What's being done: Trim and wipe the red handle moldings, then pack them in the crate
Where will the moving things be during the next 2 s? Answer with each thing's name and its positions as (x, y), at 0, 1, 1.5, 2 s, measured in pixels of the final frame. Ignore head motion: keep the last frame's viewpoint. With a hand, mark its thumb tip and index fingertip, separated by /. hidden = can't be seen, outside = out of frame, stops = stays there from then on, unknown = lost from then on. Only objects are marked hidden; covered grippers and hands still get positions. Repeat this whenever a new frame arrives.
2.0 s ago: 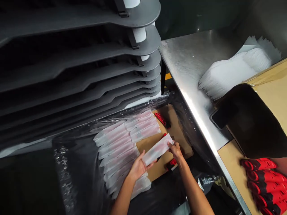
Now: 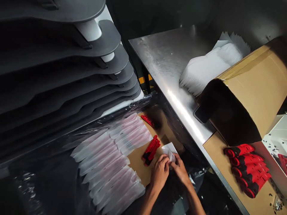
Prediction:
white protective sleeve: (170, 152) (159, 158) (129, 152) (139, 145)
red and black handle molding: (152, 152) (152, 152) (153, 152) (159, 178)
left hand: (170, 163)/(170, 163) (158, 155)/(159, 156) (126, 155)/(130, 151) (138, 147)/(139, 143)
right hand: (171, 161)/(170, 160) (166, 168)/(162, 162) (146, 162)/(149, 162) (160, 196)/(165, 189)

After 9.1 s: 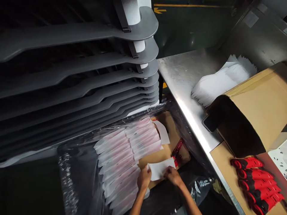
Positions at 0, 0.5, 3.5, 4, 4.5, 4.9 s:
red and black handle molding: (178, 147) (178, 147) (149, 161) (148, 157) (148, 157) hidden
white protective sleeve: (161, 169) (163, 157) (148, 162) (147, 158) (147, 158) hidden
white protective sleeve: (162, 131) (162, 131) (162, 131) (151, 126) (167, 150) (177, 160)
left hand: (154, 165)/(153, 166) (159, 168)/(157, 163) (144, 164)/(149, 162) unknown
right hand: (161, 168)/(162, 170) (167, 168)/(164, 160) unknown

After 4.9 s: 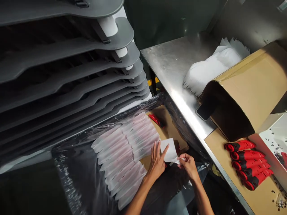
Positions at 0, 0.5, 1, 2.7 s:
white protective sleeve: (170, 150) (163, 145) (153, 145) (148, 139)
left hand: (164, 160)/(165, 147) (166, 148)/(167, 150) (156, 147)/(157, 146) (146, 138)/(152, 137)
right hand: (177, 155)/(179, 158) (174, 151)/(173, 155) unknown

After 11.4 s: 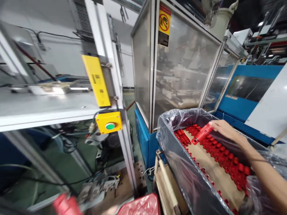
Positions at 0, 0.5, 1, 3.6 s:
plain red handle molding: (203, 133) outside outside outside
right hand: (207, 122)/(212, 130) (68, 191)/(108, 183) outside unknown

